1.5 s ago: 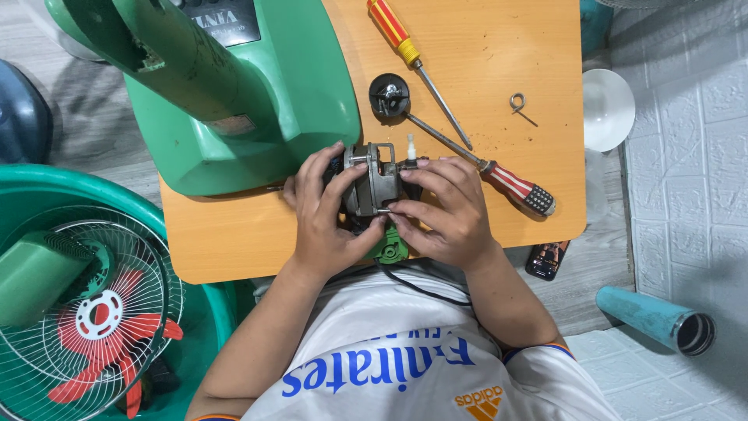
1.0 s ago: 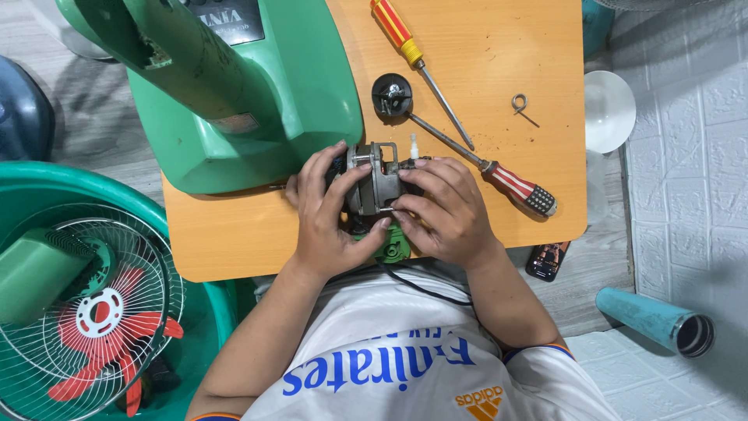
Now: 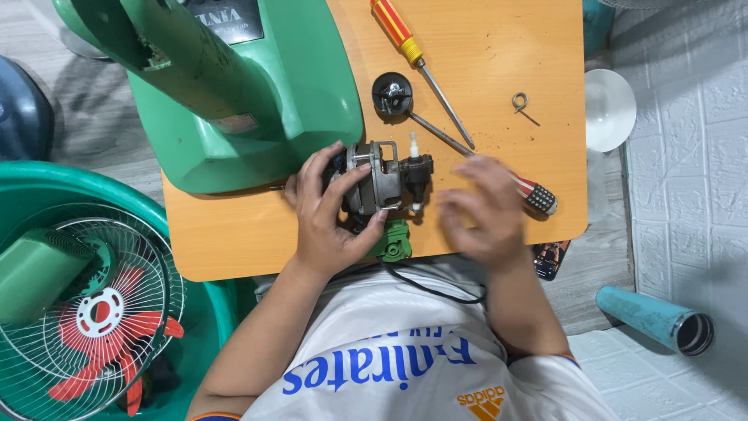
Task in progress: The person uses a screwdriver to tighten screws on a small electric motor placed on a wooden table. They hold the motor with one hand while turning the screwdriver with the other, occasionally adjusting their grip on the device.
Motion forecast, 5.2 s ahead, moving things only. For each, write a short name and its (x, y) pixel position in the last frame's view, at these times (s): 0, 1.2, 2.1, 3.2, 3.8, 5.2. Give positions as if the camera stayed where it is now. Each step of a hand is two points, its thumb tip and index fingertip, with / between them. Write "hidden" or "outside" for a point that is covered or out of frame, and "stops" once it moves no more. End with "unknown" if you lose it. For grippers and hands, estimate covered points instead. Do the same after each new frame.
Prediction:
screwdriver with stars-and-stripes handle: (491, 168) (507, 190) (514, 194) (518, 200) stops
right hand: (442, 197)/(444, 191) (591, 170)/(594, 161) (597, 172)/(603, 170) (612, 185)/(608, 174) (612, 186)/(611, 175) (605, 199)/(602, 195)

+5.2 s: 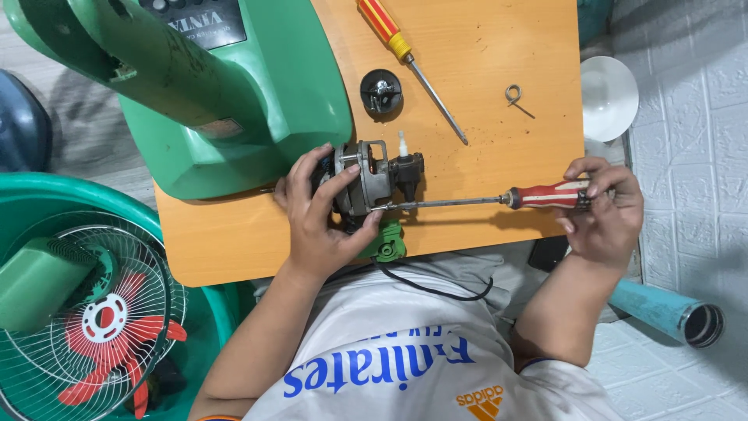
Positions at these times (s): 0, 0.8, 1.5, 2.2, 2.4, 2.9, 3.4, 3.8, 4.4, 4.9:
screwdriver with stars-and-stripes handle: (512, 199) (501, 181) (496, 188) (498, 187) (495, 186) (497, 196) (498, 187) (498, 186) (496, 185) (492, 185)
right hand: (600, 194)/(597, 189) (568, 181)/(587, 144) (579, 174)/(575, 161) (565, 181)/(589, 163) (576, 177)/(578, 154) (605, 173)/(573, 154) (564, 182)/(590, 149) (552, 184)/(581, 164) (551, 187)/(588, 150) (547, 185)/(585, 152)

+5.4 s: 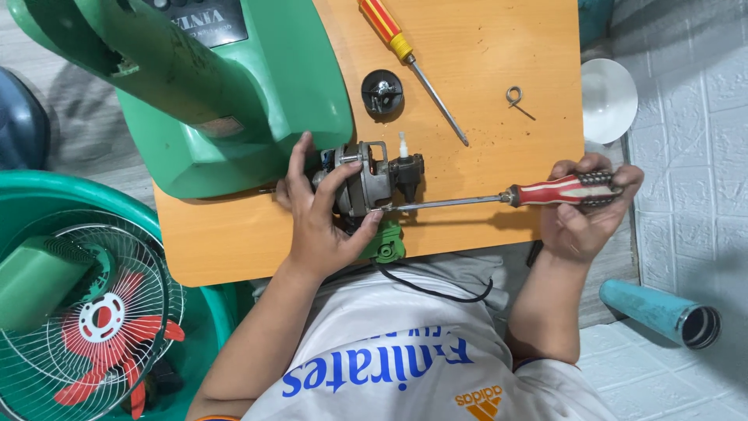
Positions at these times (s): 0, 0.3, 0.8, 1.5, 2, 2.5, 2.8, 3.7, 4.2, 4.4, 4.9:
screwdriver with stars-and-stripes handle: (512, 196) (472, 206) (551, 180) (494, 164) (502, 164) (516, 190) (507, 186) (515, 196) (512, 193) (510, 182) (512, 188)
left hand: (379, 213)/(358, 165) (384, 214)/(360, 165) (381, 208)/(317, 144) (380, 215)/(335, 146) (382, 211)/(341, 147) stops
right hand: (563, 209)/(613, 176) (541, 178)/(556, 171) (637, 162)/(653, 158) (521, 185)/(540, 180) (529, 194)/(562, 175) (599, 171)/(617, 161) (587, 167)/(603, 156) (617, 213)/(628, 163) (607, 194)/(636, 154) (568, 190)/(626, 155) (580, 192)/(636, 147)

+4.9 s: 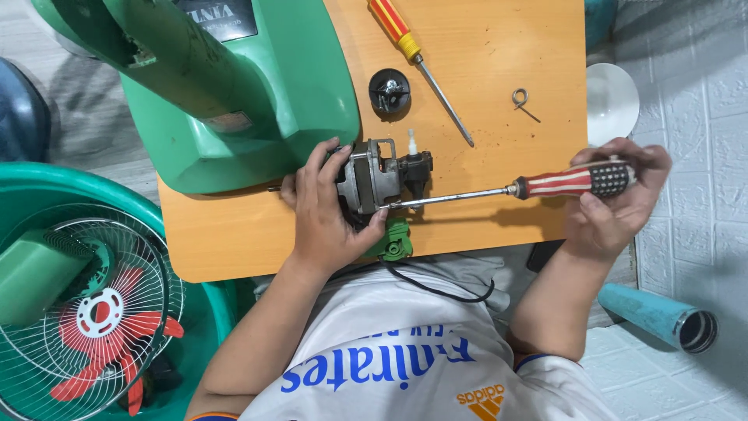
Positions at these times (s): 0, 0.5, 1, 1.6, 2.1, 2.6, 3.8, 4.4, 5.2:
screwdriver with stars-and-stripes handle: (518, 188) (517, 193) (514, 195) (518, 197) (523, 206) (530, 213) stops
right hand: (586, 193)/(643, 148) (614, 194)/(620, 154) (620, 187)/(621, 159) (627, 193)/(614, 167) (623, 208)/(638, 192) (624, 232)/(661, 214) (607, 228)/(637, 200) (596, 225)/(643, 175) (582, 236)/(638, 210)

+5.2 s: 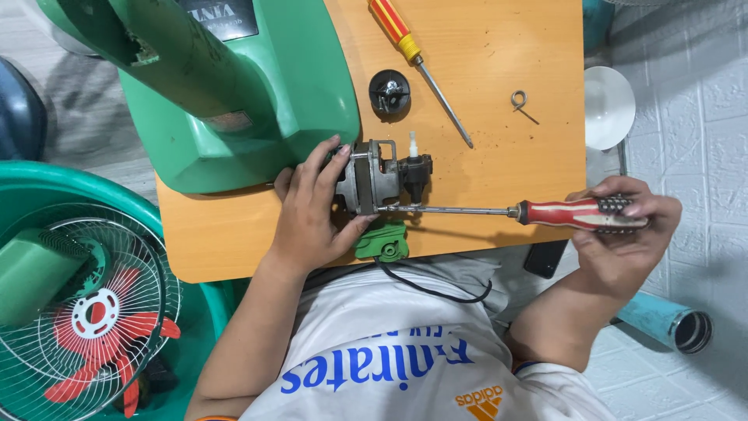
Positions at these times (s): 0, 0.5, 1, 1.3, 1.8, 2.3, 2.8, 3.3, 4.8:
right hand: (579, 235)/(634, 209) (602, 250)/(635, 201) (639, 232)/(683, 207) (630, 223)/(664, 196) (628, 225)/(672, 195) (641, 227)/(642, 180) (623, 212)/(633, 167) (618, 223)/(641, 177) (608, 228)/(623, 185)

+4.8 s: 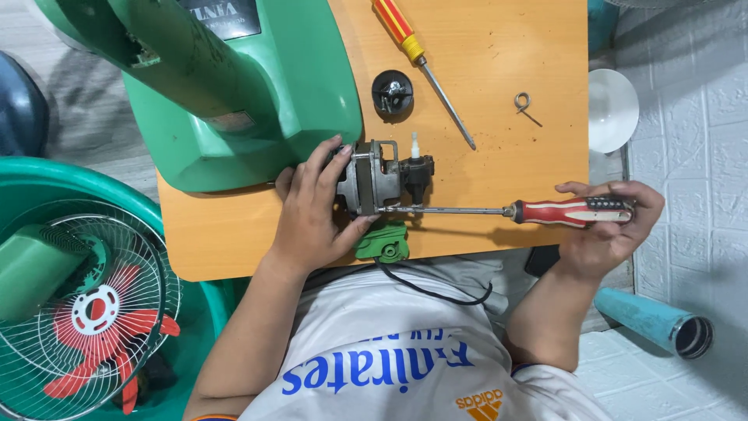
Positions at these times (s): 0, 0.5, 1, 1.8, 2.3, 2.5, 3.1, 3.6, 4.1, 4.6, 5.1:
screwdriver with stars-and-stripes handle: (515, 212) (516, 208) (506, 189) (511, 205) (514, 202) (518, 220) (522, 204) (520, 207) (523, 209) (525, 214) (520, 230)
right hand: (610, 232)/(626, 189) (617, 232)/(644, 181) (578, 196)/(614, 156) (596, 219)/(610, 179) (600, 211)/(608, 187) (595, 241)/(623, 222) (608, 224)/(642, 176) (655, 226)/(620, 183) (646, 226)/(687, 179) (632, 209)/(623, 193) (623, 237)/(650, 196)

